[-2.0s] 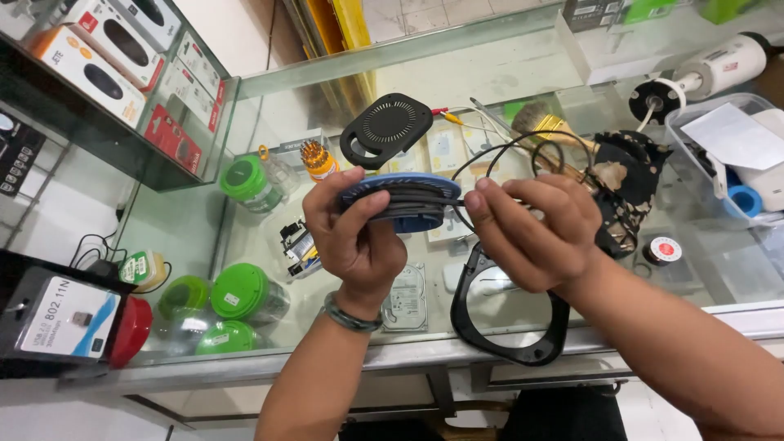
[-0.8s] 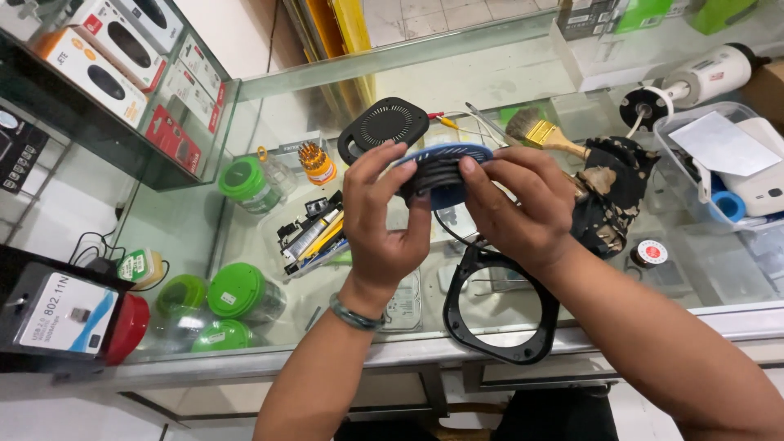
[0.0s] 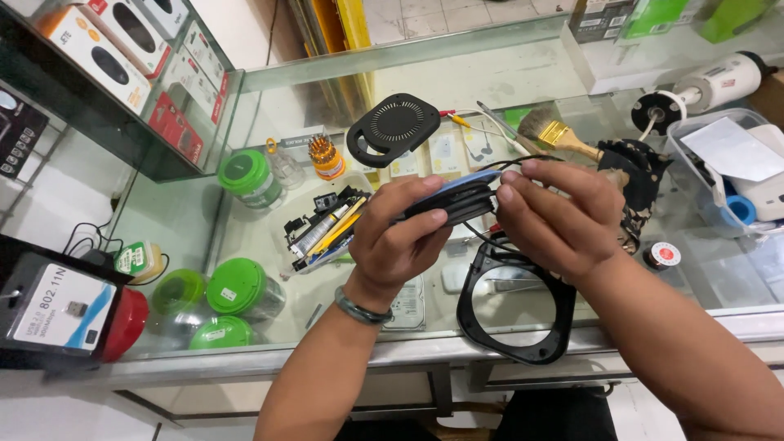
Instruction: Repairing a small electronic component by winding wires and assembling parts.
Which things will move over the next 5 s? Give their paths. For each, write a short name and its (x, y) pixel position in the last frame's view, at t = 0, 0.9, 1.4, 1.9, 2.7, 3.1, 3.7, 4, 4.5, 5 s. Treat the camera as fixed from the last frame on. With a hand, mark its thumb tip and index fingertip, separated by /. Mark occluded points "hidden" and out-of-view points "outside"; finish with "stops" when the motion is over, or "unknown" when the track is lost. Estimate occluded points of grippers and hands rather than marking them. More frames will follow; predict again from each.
left hand: (461, 217)/(447, 214) (402, 179)/(384, 169) (395, 171)/(377, 162) (410, 186)/(379, 176) (461, 203)/(452, 171) (455, 198)/(451, 165) (465, 211)/(452, 174) (466, 214)/(465, 158) (448, 219)/(467, 170) (386, 214)/(403, 158)
right hand: (503, 198)/(496, 194) (478, 182)/(478, 182) (476, 181)/(466, 176) (454, 177)/(462, 156) (493, 169)/(499, 153) (501, 162)/(500, 153) (498, 171)/(498, 160) (487, 180)/(479, 180) (479, 205)/(484, 190) (477, 222)/(479, 195)

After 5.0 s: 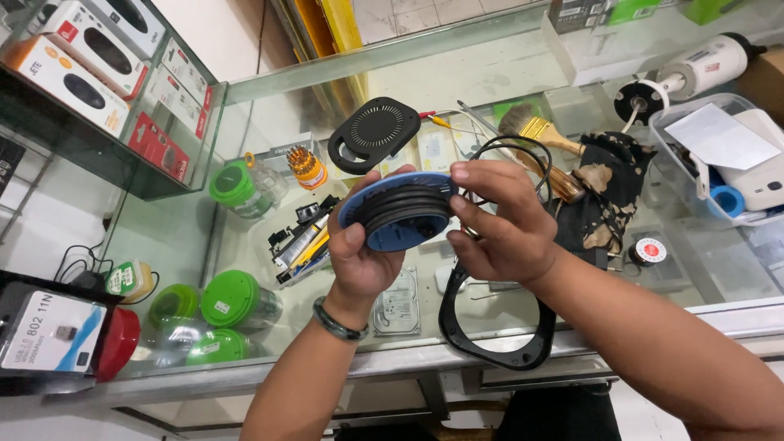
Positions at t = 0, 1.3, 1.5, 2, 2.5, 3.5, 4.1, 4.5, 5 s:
left hand: (358, 226)/(371, 169) (425, 216)/(437, 225) (418, 210)/(431, 213) (421, 221)/(390, 162) (463, 252)/(428, 176) (327, 158)/(317, 143) (345, 153)/(338, 140) (359, 159)/(354, 144) (379, 171)/(378, 156)
right hand: (445, 232)/(446, 204) (452, 206)/(451, 211) (455, 202)/(451, 208) (457, 196)/(451, 212) (452, 205)/(447, 211) (481, 172)/(470, 123) (465, 134)/(537, 98) (445, 116)/(470, 91) (422, 147)/(385, 166)

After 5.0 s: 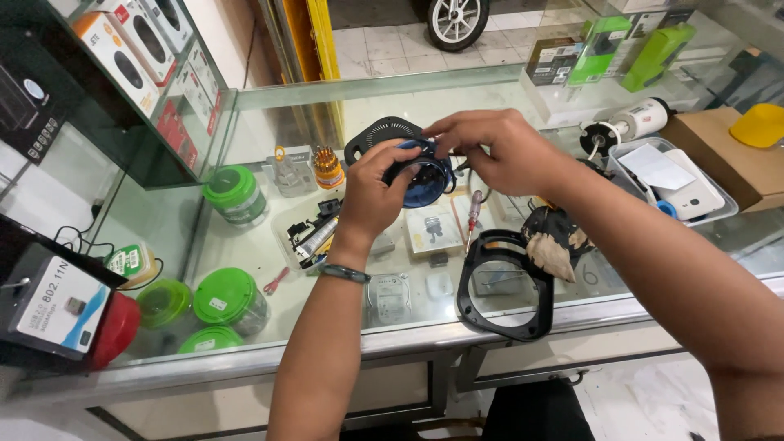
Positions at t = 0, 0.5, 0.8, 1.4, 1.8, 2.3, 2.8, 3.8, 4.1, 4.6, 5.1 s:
left hand: (417, 165)/(419, 151) (415, 155)/(415, 139) (422, 160)/(422, 145) (416, 156)/(411, 140) (415, 158)/(410, 143) (430, 172)/(433, 160) (454, 183)/(431, 139) (340, 146)/(345, 129) (384, 150)/(395, 156) (437, 169)/(436, 160) (469, 193)/(473, 188)
right hand: (466, 141)/(436, 153) (467, 137)/(446, 132) (465, 112)/(474, 118) (422, 233)/(416, 199) (504, 155)/(489, 149) (453, 178)/(436, 157) (470, 160)/(477, 159) (578, 104)/(558, 102) (636, 130)/(594, 99) (525, 132)/(537, 140) (480, 178)/(486, 179)

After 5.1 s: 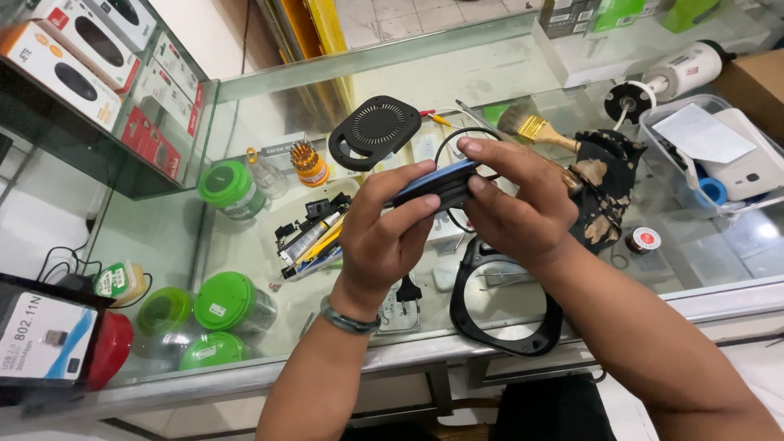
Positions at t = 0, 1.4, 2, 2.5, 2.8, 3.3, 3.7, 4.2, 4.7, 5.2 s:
left hand: (440, 203)/(441, 200) (398, 184)/(410, 196) (385, 180)/(388, 186) (366, 171)/(365, 170) (407, 176)/(398, 174) (431, 209)/(419, 172) (403, 192)/(388, 150) (367, 184)/(377, 178) (397, 188)/(409, 161) (466, 268)/(429, 161)
right hand: (455, 182)/(459, 184) (447, 214)/(440, 194) (467, 189)/(454, 194) (423, 199)/(423, 169) (460, 167)/(452, 162) (460, 171)/(457, 162) (449, 185)/(453, 168) (444, 198)/(466, 156) (448, 199)/(465, 181) (460, 199)/(482, 190)

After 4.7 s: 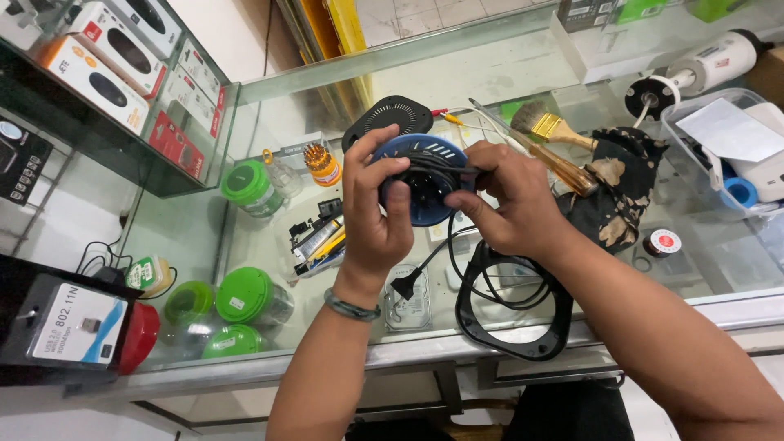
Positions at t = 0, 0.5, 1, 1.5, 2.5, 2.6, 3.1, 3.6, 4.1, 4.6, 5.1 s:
left hand: (396, 184)/(407, 159) (466, 265)/(427, 158) (451, 217)/(413, 160) (428, 190)/(366, 137) (407, 169)/(343, 128) (397, 161)/(341, 132) (266, 143)/(242, 141) (200, 173)/(189, 159) (172, 189)/(177, 171) (176, 166)/(193, 170) (325, 158)/(293, 132)
right hand: (451, 195)/(467, 178) (462, 196)/(485, 187) (470, 169)/(464, 164) (432, 190)/(427, 167) (410, 207)/(398, 191) (406, 218)/(392, 191) (472, 187)/(465, 182) (562, 81)/(555, 81) outside outside (452, 173)/(440, 165)

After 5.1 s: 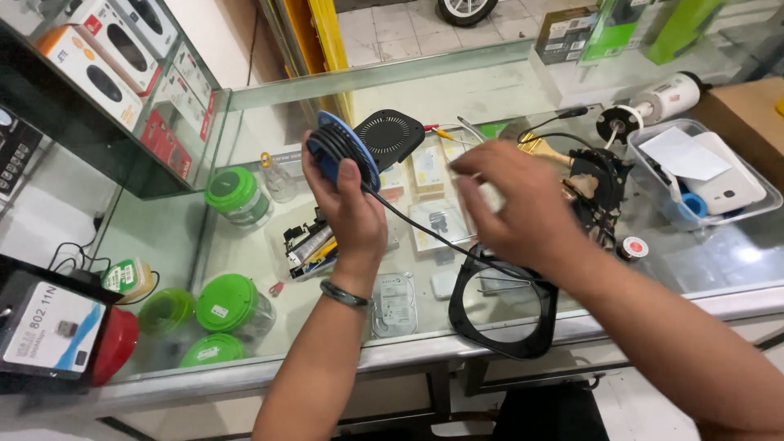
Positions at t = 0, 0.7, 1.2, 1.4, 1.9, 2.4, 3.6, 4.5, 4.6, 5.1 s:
left hand: (340, 162)/(305, 137) (378, 170)/(374, 135) (404, 169)/(378, 139) (422, 175)/(384, 139) (432, 179)/(393, 128) (402, 171)/(372, 136) (370, 161)/(377, 133) (401, 165)/(372, 140) (397, 164)/(372, 139) (422, 179)/(396, 130)
right hand: (461, 180)/(449, 172) (425, 187)/(427, 168) (457, 152)/(444, 144) (465, 145)/(448, 141) (446, 164)/(443, 150) (430, 185)/(427, 156) (440, 183)/(432, 148) (420, 195)/(408, 172) (422, 195)/(408, 172) (439, 170)/(454, 133)

